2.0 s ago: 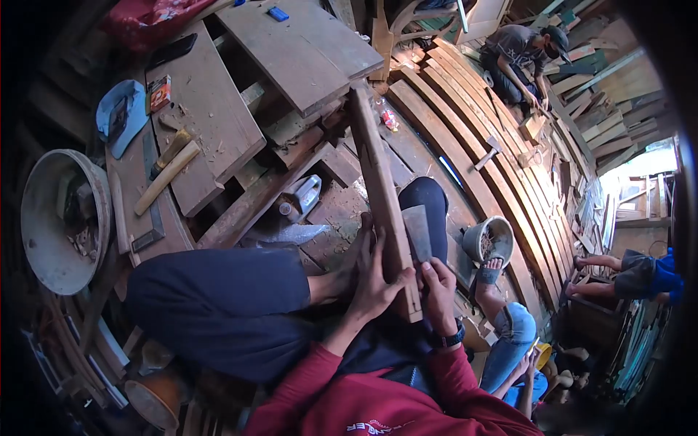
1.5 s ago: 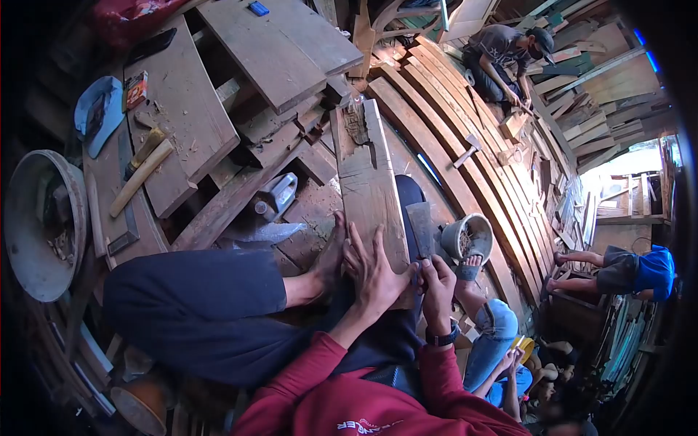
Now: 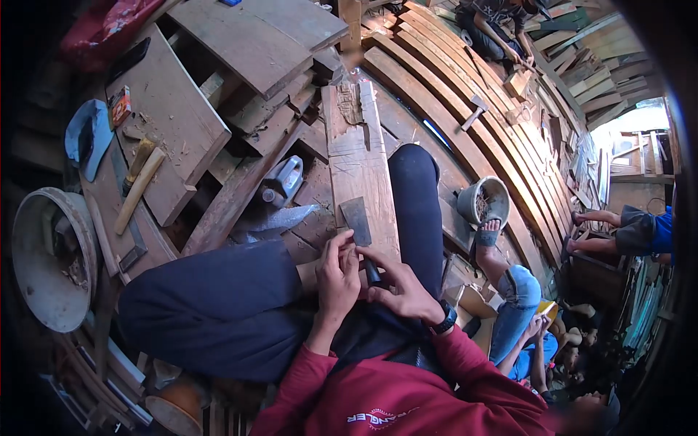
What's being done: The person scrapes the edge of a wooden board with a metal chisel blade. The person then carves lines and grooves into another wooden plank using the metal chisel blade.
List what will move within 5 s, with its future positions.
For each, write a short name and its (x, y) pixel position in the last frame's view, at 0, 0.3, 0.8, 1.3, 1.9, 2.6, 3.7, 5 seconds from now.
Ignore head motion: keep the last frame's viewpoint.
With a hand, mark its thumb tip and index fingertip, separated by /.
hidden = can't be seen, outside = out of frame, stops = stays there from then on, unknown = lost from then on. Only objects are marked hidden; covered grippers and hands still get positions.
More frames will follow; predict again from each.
wide metal chisel with a dark handle: (360, 234) (362, 234) (370, 239) (358, 225) (355, 201) (344, 194) (355, 180) (362, 188)
left hand: (355, 251)/(349, 232) (355, 248)/(357, 232) (323, 213)/(322, 207) (331, 205)/(340, 212) (330, 204)/(338, 210) (328, 200)/(338, 208) (330, 202)/(338, 211) (339, 200)/(339, 210)
right hand: (372, 286)/(366, 243) (374, 287)/(360, 249) (380, 282)/(366, 253) (368, 263)/(354, 242) (361, 243)/(354, 222) (353, 234)/(342, 213) (359, 220)/(350, 203) (373, 216)/(361, 201)

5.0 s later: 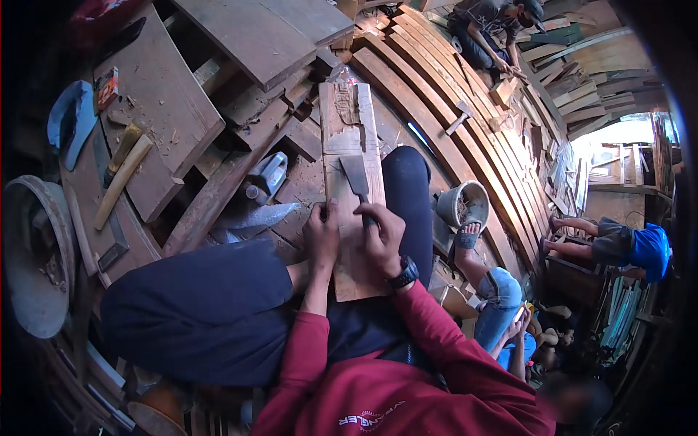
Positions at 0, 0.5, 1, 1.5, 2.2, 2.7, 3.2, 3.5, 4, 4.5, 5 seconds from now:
wide metal chisel with a dark handle: (359, 189) (356, 188) (351, 174) (357, 181) (364, 190) (360, 176) (359, 201) (366, 222) (370, 233) (378, 244) (375, 242)
right hand: (368, 217)/(358, 202) (364, 221)/(353, 208) (364, 212)/(354, 198) (369, 217)/(359, 205) (373, 221)/(363, 210) (371, 213)/(362, 201) (372, 239)/(362, 227) (378, 257)/(365, 250) (379, 274)/(369, 257) (381, 269)/(386, 249) (382, 274)/(378, 244)

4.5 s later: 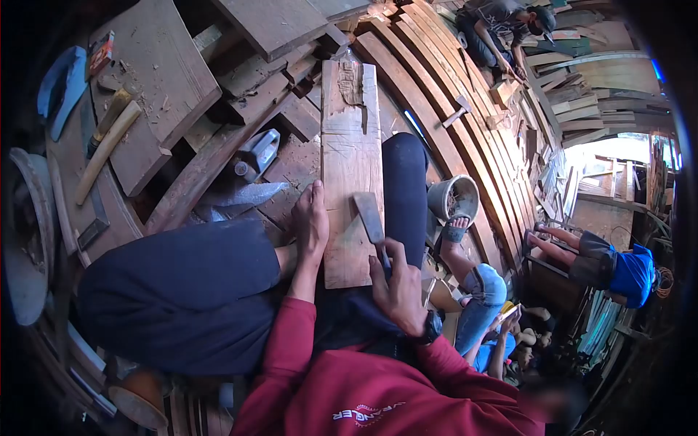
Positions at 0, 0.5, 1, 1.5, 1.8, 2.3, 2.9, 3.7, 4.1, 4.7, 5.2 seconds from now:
wide metal chisel with a dark handle: (374, 231) (371, 230) (367, 226) (365, 225) (363, 224) (363, 225) (365, 232) (363, 225) (363, 221) (361, 221) (385, 231)
left hand: (314, 179)/(322, 192) (323, 180)/(324, 196) (324, 179)/(324, 195) (324, 178)/(325, 193) (325, 179)/(326, 196) (323, 179)/(326, 194) (323, 178)/(325, 195) (323, 180)/(325, 195) (322, 181)/(324, 196) (321, 179)/(324, 195) (333, 194)/(314, 185)
right hand: (376, 257)/(382, 237) (376, 262)/(374, 232) (374, 258)/(372, 227) (371, 259)/(370, 229) (372, 258)/(369, 229) (372, 258)/(368, 232) (372, 266)/(370, 234) (375, 257)/(368, 222) (379, 254)/(370, 219) (376, 255)/(368, 220) (397, 264)/(402, 230)

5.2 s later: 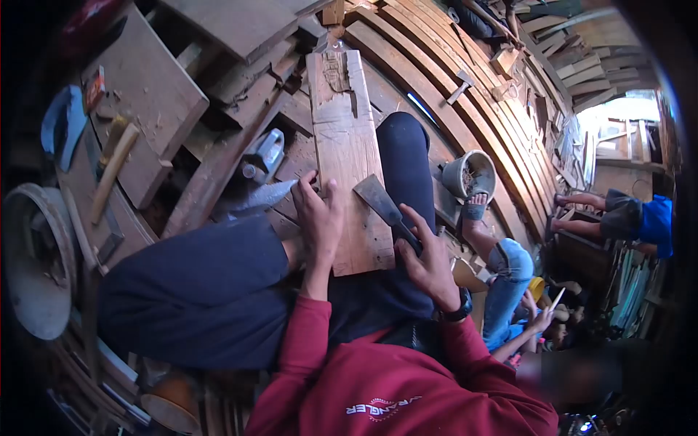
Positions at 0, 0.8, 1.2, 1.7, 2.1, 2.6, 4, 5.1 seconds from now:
wooden plank with a damaged end: (349, 160) (351, 156) (350, 158) (349, 159) (348, 159) (349, 161) (335, 170) (328, 160)
wide metal chisel with a dark handle: (386, 210) (347, 194) (343, 176) (361, 180) (353, 175) (356, 174) (330, 182) (336, 192)
left hand: (332, 181)/(313, 175) (356, 216)/(334, 200) (346, 203)/(357, 196) (366, 199)/(378, 202) (360, 198)/(366, 205) (360, 192)/(370, 203) (338, 200)/(348, 209) (340, 213)/(351, 222)
right hand: (403, 244)/(404, 208) (397, 234)/(403, 195) (401, 215)/(395, 201) (399, 208)/(393, 199) (397, 207)/(392, 199) (396, 207)/(392, 200) (364, 151)/(361, 157) (360, 145)/(359, 161)

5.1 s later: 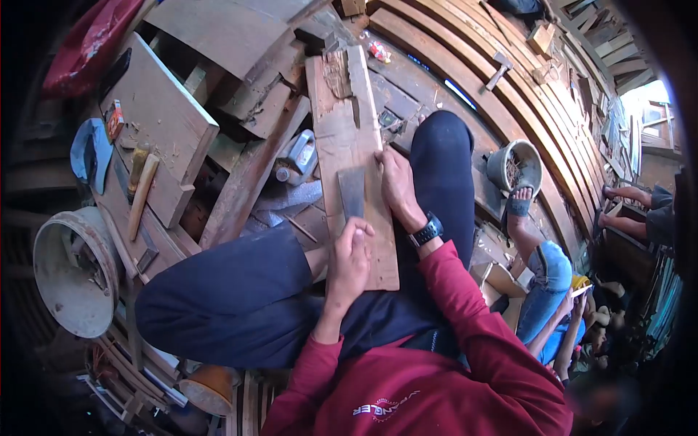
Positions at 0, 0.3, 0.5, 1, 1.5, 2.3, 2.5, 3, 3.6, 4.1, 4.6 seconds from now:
left hand: (357, 227)/(370, 235) (360, 229)/(362, 212) (364, 235)/(343, 201) (354, 272)/(369, 231) (358, 249)/(369, 242) (355, 243)/(367, 224) (354, 247)/(365, 225) (354, 252)/(364, 233) (354, 246)/(363, 229) (358, 261)/(368, 243) (355, 244)/(362, 223)
right hand: (380, 151)/(381, 167) (378, 149)/(374, 161) (376, 149)/(373, 162) (377, 149)/(374, 158) (377, 147)/(372, 156) (378, 149)/(374, 158) (379, 148)/(375, 157) (383, 139)/(369, 153) (382, 139)/(375, 166) stops

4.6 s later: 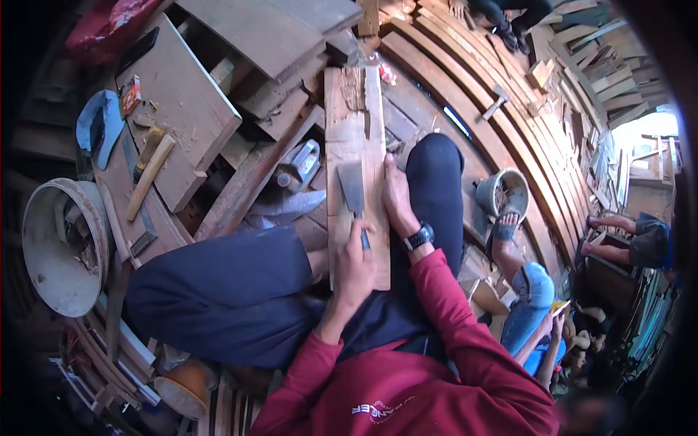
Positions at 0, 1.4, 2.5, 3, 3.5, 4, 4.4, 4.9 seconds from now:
wide metal chisel with a dark handle: (356, 203) (360, 202) (365, 216) (360, 211) (356, 205) (356, 209) (354, 222) (348, 219)
left hand: (359, 247)/(367, 228) (358, 242)/(366, 229) (362, 255)/(371, 248) (357, 248)/(368, 241) (353, 255)/(367, 246) (355, 256)/(360, 252) (356, 268)/(363, 266) (349, 264)/(353, 265)

